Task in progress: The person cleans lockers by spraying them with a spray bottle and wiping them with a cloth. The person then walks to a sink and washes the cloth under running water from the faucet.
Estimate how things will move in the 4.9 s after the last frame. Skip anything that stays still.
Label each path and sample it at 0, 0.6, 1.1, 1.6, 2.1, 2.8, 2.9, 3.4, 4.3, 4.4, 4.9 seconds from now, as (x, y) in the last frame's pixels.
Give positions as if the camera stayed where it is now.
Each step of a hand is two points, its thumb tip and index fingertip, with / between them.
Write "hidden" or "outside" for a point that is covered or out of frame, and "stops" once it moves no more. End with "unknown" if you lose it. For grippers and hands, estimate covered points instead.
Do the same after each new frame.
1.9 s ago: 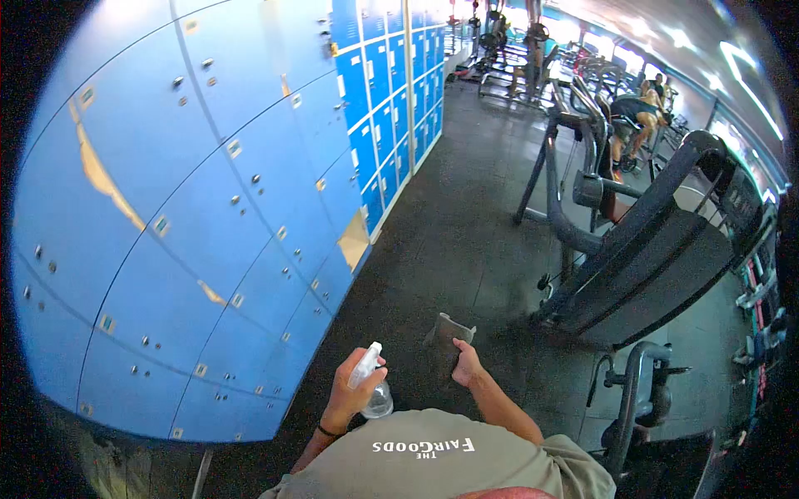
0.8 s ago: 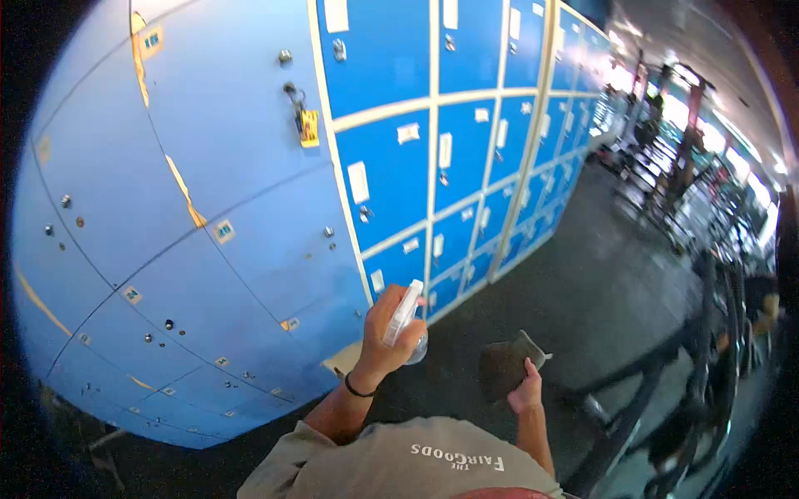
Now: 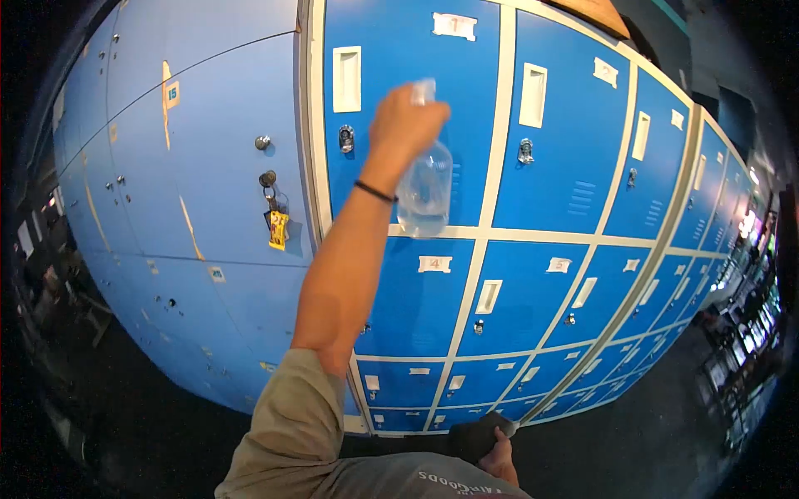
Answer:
clear spray bottle: (423, 172) (400, 322) (388, 380) (395, 404) (399, 433) (381, 495) outside (322, 464) (335, 426) (337, 425) (343, 424)
olive-gray cloth: (478, 438) (510, 406) (464, 450) outside outside (468, 472) (490, 439) (562, 281) (355, 28) (373, 67) (377, 41)
left hand: (432, 106)/(421, 103) (404, 285)/(395, 280) (391, 360)/(386, 354) (398, 396)/(393, 391) (402, 427)/(397, 420) (388, 488)/(382, 478) (378, 492)/(371, 483) (324, 446)/(318, 442) (339, 413)/(332, 403) (342, 413)/(335, 402) (351, 413)/(346, 405)
right hand: (498, 427)/(484, 422) (525, 391)/(512, 390) (474, 440)/(466, 439) (456, 494)/(451, 494) outside (490, 470)/(481, 468) (513, 440)/(503, 433) (596, 304)/(588, 262) (320, 57)/(329, 20) (342, 100)/(352, 58) (349, 68)/(352, 33)

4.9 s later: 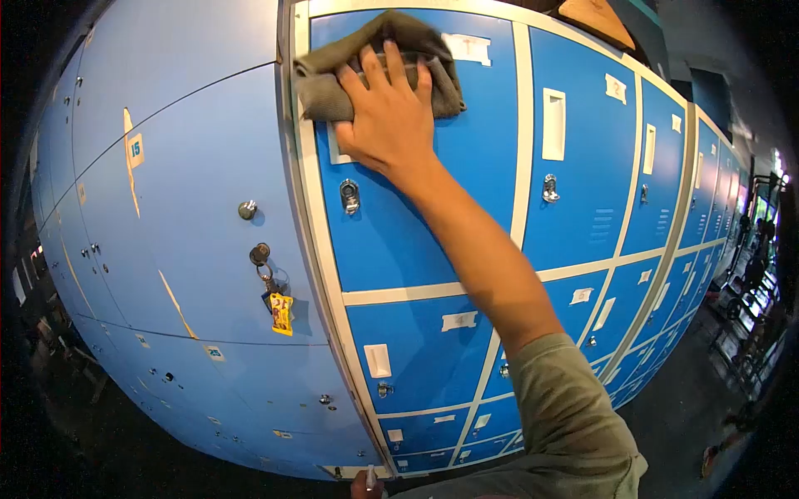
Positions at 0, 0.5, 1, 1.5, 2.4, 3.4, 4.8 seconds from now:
clear spray bottle: (373, 482) (372, 489) (376, 493) outside outside outside outside
olive-gray cloth: (380, 70) (521, 68) (462, 199) (452, 226) (419, 314) (448, 370) (425, 418)
left hand: (380, 471)/(373, 462) (382, 482)/(377, 475) (380, 488)/(374, 484) outside/(356, 495) outside outside outside
right hand: (346, 107)/(347, 61) (477, 80)/(513, 50) (438, 229)/(447, 183) (409, 259)/(425, 213) (394, 346)/(389, 309) (417, 394)/(421, 372) (409, 423)/(407, 417)

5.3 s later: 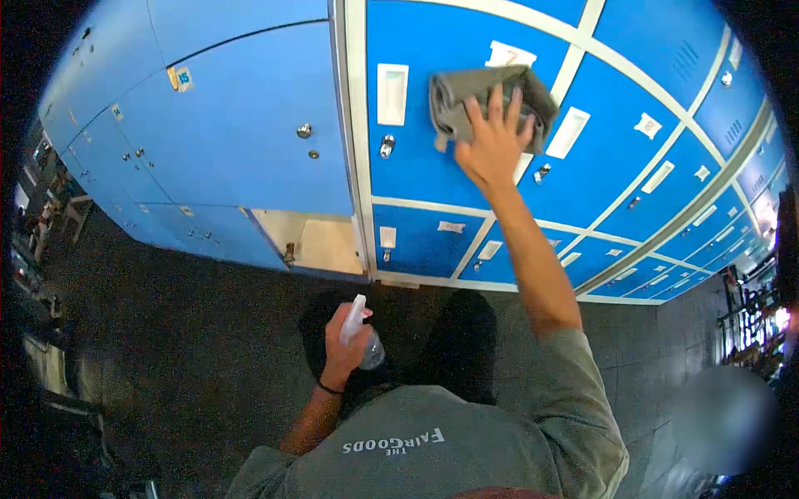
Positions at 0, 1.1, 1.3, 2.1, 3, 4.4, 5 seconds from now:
clear spray bottle: (363, 337) (338, 332) (337, 330) (378, 281) hidden (678, 142) (583, 256)
olive-gray cloth: (492, 107) (396, 245) (443, 261) (443, 284) hidden hidden (749, 318)
left hand: (365, 326)/(363, 309) (331, 328)/(323, 313) (332, 327)/(324, 313) (379, 259)/(373, 248) unknown
right hand: (469, 134)/(467, 93) (403, 262)/(394, 253) (441, 273)/(436, 270) (454, 275)/(458, 267) unknown

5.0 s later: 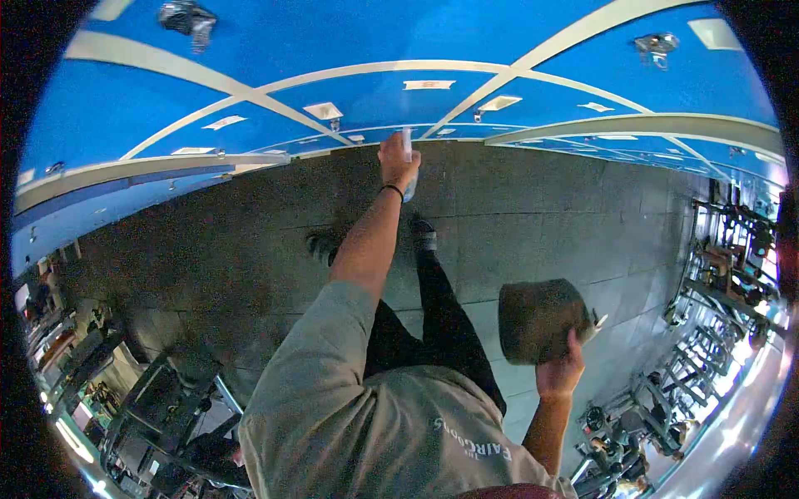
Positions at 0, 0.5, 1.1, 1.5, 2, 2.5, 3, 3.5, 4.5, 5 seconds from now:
clear spray bottle: (408, 168) (381, 196) (350, 299) (245, 328) (251, 293) (256, 286) (256, 297) (254, 324) (268, 339) (281, 345)
olive-gray cloth: (546, 321) (522, 306) hidden hidden hidden hidden hidden hidden hidden hidden
left hand: (412, 151)/(403, 137) (384, 172)/(374, 167) (343, 281)/(330, 271) (234, 327)/(228, 307) (218, 283)/(216, 261) (224, 268)/(226, 251) (239, 274)/(226, 265) (233, 300)/(221, 293) (239, 319)/(226, 318) (267, 327)/(248, 317)
right hand: (573, 335)/(565, 316) (548, 316)/(537, 300) unknown

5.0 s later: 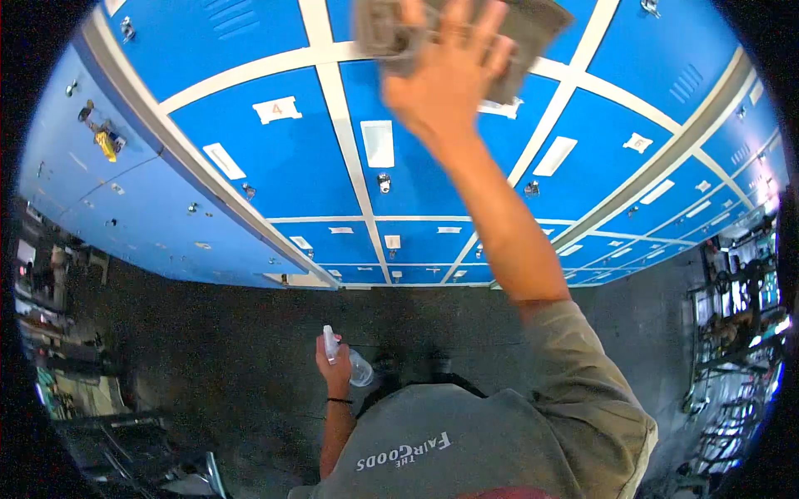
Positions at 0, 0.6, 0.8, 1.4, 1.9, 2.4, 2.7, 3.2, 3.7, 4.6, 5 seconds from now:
clear spray bottle: (348, 361) (348, 329) (366, 331) (375, 322) (384, 330) (385, 332) (388, 336) (386, 338) (386, 341) stops
olive-gray cloth: (459, 35) (414, 158) (484, 169) (443, 211) (427, 228) (416, 241) (442, 250) (441, 257) (433, 260) (398, 271) (418, 285)
left hand: (343, 347)/(333, 336) (347, 316)/(342, 309) (366, 319)/(363, 314) (375, 317)/(373, 314) (385, 324)/(382, 320) (384, 327)/(382, 323) (388, 332)/(387, 326) (385, 334)/(380, 327) (383, 338)/(381, 332) (386, 339)/(385, 331) (391, 342)/(388, 335)
right hand: (394, 68)/(396, 7) (408, 185)/(396, 151) (454, 182)/(461, 155) (427, 211)/(417, 203) (409, 227)/(410, 218) (406, 252)/(399, 242) (430, 261)/(429, 244) (429, 265)/(432, 253) (418, 269)/(422, 255) (392, 282)/(389, 270) (428, 277)/(420, 266)

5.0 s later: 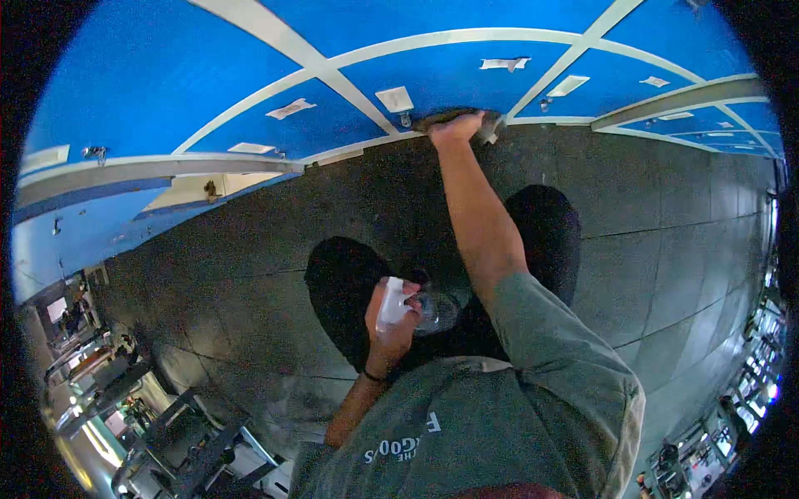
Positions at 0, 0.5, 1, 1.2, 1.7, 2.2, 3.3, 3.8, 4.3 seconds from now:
clear spray bottle: (418, 311) (429, 295) (432, 295) (440, 312) hidden hidden hidden hidden (751, 151)
olive-gray cloth: (459, 124) (444, 121) (499, 107) (533, 94) hidden hidden hidden hidden hidden
left hand: (415, 307)/(405, 287) (424, 295)/(418, 278) (425, 292)/(419, 275) (432, 308)/(426, 291) unknown
right hand: (483, 101)/(456, 81) (464, 97)/(438, 84) (515, 89)/(493, 72) (528, 83)/(515, 71) unknown

